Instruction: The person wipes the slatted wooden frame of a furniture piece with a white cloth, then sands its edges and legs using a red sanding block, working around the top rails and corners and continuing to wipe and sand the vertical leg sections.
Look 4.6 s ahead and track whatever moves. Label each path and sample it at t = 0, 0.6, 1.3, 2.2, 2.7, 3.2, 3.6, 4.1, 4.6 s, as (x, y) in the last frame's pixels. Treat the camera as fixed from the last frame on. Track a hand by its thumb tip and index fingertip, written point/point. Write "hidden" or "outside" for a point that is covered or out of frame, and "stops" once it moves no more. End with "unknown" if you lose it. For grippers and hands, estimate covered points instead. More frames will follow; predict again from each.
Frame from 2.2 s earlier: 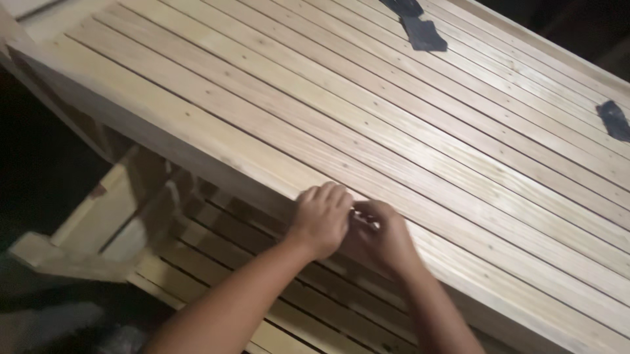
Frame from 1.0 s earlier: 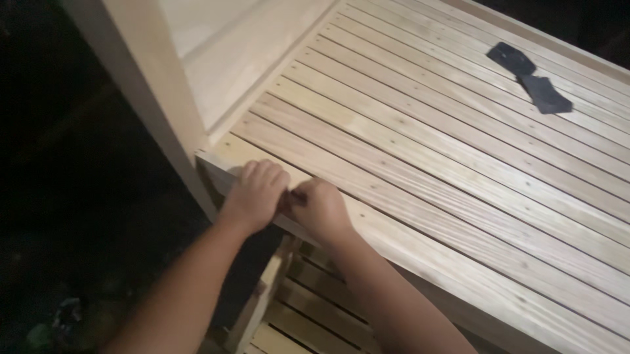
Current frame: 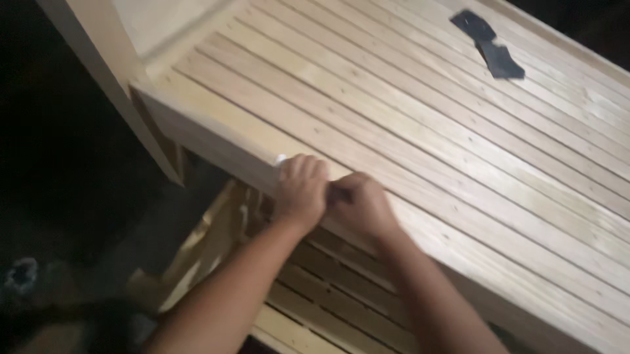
red sandpaper sheet with white printed backing: (309, 178) (379, 218) (170, 110) (396, 228) (235, 143) (175, 111) (291, 175) (411, 239) (269, 165)
left hand: (325, 180)/(321, 174) (394, 217)/(391, 209) (193, 113)/(188, 112) (414, 224)/(408, 223) (260, 147)/(253, 140) (208, 118)/(199, 115) (313, 176)/(306, 170) (428, 241)/(423, 234) (287, 166)/(286, 158)
right hand: (335, 201)/(333, 198) (400, 237)/(400, 229) (196, 133)/(192, 128) (424, 250)/(421, 242) (258, 169)/(255, 158) (211, 137)/(210, 135) (319, 202)/(316, 190) (434, 258)/(435, 247) (291, 184)/(295, 178)

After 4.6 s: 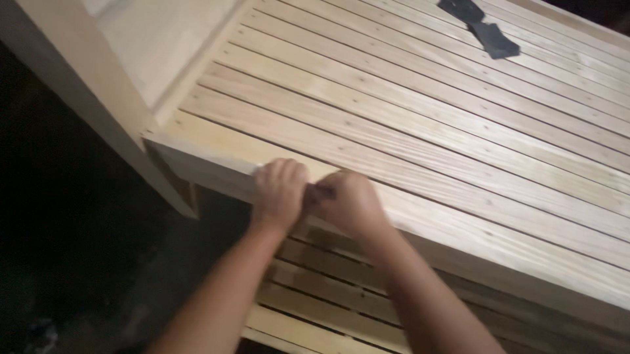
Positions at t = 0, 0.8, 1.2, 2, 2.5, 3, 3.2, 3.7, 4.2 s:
red sandpaper sheet with white printed backing: (287, 183) (240, 168) (401, 220) (261, 185) (210, 164) (402, 221) (497, 256) (575, 288) (411, 225)
left hand: (304, 180)/(301, 173) (263, 165)/(255, 162) (421, 219)/(413, 211) (271, 175)/(263, 176) (224, 146)/(229, 135) (406, 219)/(413, 195) (503, 258)/(506, 227) (564, 317)/(592, 289) (397, 250)/(424, 222)
right hand: (315, 199)/(316, 193) (274, 187)/(269, 185) (426, 235)/(424, 225) (283, 202)/(278, 200) (228, 184)/(223, 177) (409, 251)/(411, 233) (494, 298)/(508, 271) (570, 325)/(599, 295) (415, 259)/(433, 227)

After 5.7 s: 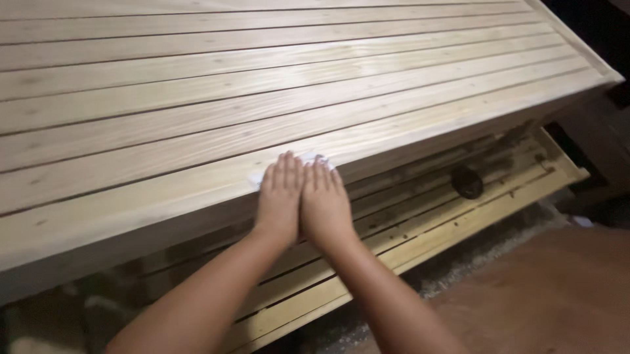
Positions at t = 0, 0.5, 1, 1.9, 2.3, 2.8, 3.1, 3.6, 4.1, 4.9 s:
red sandpaper sheet with white printed backing: (290, 170) (386, 143) (329, 160) outside outside (154, 210) (93, 226) outside (164, 211) (361, 153)
left hand: (293, 207)/(299, 158) (385, 167)/(392, 131) (324, 195)/(334, 150) outside outside (192, 182)/(181, 158) (150, 220)/(149, 187) outside (207, 210)/(198, 176) (392, 148)/(384, 131)
right hand: (304, 200)/(311, 159) (394, 165)/(401, 137) (335, 190)/(346, 153) outside (4, 313)/outside (203, 200)/(215, 164) (179, 185)/(181, 151) (126, 180)/(140, 152) (224, 168)/(226, 151) (393, 180)/(393, 166)

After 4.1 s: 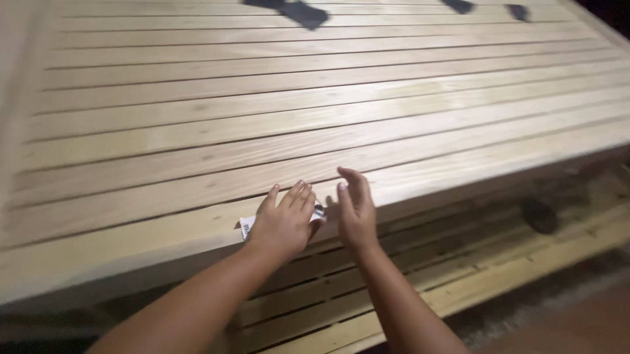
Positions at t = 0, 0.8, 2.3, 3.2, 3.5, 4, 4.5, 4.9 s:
red sandpaper sheet with white printed backing: (282, 220) (448, 181) (477, 174) (315, 212) (208, 234) (173, 245) (270, 219) (121, 250)
left hand: (319, 222)/(311, 192) (482, 178)/(471, 161) (508, 174)/(499, 158) (344, 215)/(343, 192) (231, 238)/(235, 212) (197, 232)/(201, 211) (285, 215)/(284, 210) (158, 267)/(139, 238)
right hand: (342, 186)/(341, 172) (493, 209)/(490, 196) (532, 213)/(535, 203) (385, 167)/(389, 152) (322, 171)/(326, 155) (325, 169)/(324, 158) (307, 142)/(313, 122) (242, 159)/(239, 139)

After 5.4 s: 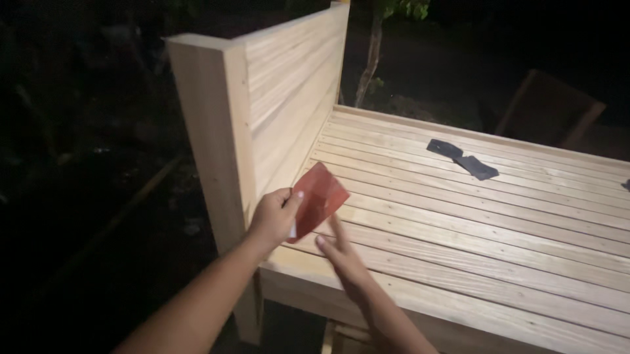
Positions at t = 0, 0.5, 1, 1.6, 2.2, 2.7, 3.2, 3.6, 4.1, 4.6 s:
red sandpaper sheet with white printed backing: (317, 200) (341, 176) (245, 86) (257, 122) (263, 64) (253, 22) (243, 40) (245, 39) (254, 48) (249, 51)
left hand: (300, 194)/(301, 207) (267, 161)/(245, 131) (226, 63)/(172, 22) (218, 57)/(214, 46) (204, 51)/(223, 43) (203, 48)/(212, 26) (196, 48)/(199, 18) (204, 56)/(216, 33) stops
right hand: (322, 235)/(332, 213) (334, 202)/(352, 158) (236, 128)/(244, 82) (248, 148)/(260, 105) (254, 91)/(279, 50) (261, 14)/(268, 14) (246, 16)/(260, 40) (246, 14)/(265, 43) (270, 33)/(273, 55) (263, 30)/(265, 47)

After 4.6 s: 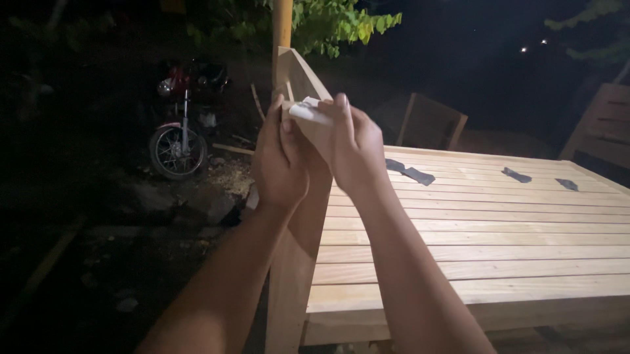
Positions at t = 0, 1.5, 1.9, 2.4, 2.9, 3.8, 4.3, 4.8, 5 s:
red sandpaper sheet with white printed backing: (312, 111) (340, 123) (336, 116) (338, 117) (336, 135) (327, 181) (311, 134) (300, 100) (287, 103)
left hand: (286, 121)/(280, 95) (286, 121)/(279, 96) (286, 121)/(278, 97) (285, 123)/(278, 99) (285, 121)/(278, 95) (285, 120)/(281, 94) (272, 125)/(279, 96) (279, 132)/(287, 101) (290, 98)/(298, 75)
right hand: (342, 97)/(316, 106) (345, 169)/(339, 137) (335, 139)/(350, 106) (334, 146)/(347, 114) (331, 159)/(343, 129) (320, 192)/(338, 161) (299, 173)/(303, 128) (283, 165)/(296, 105) (288, 145)/(297, 93)

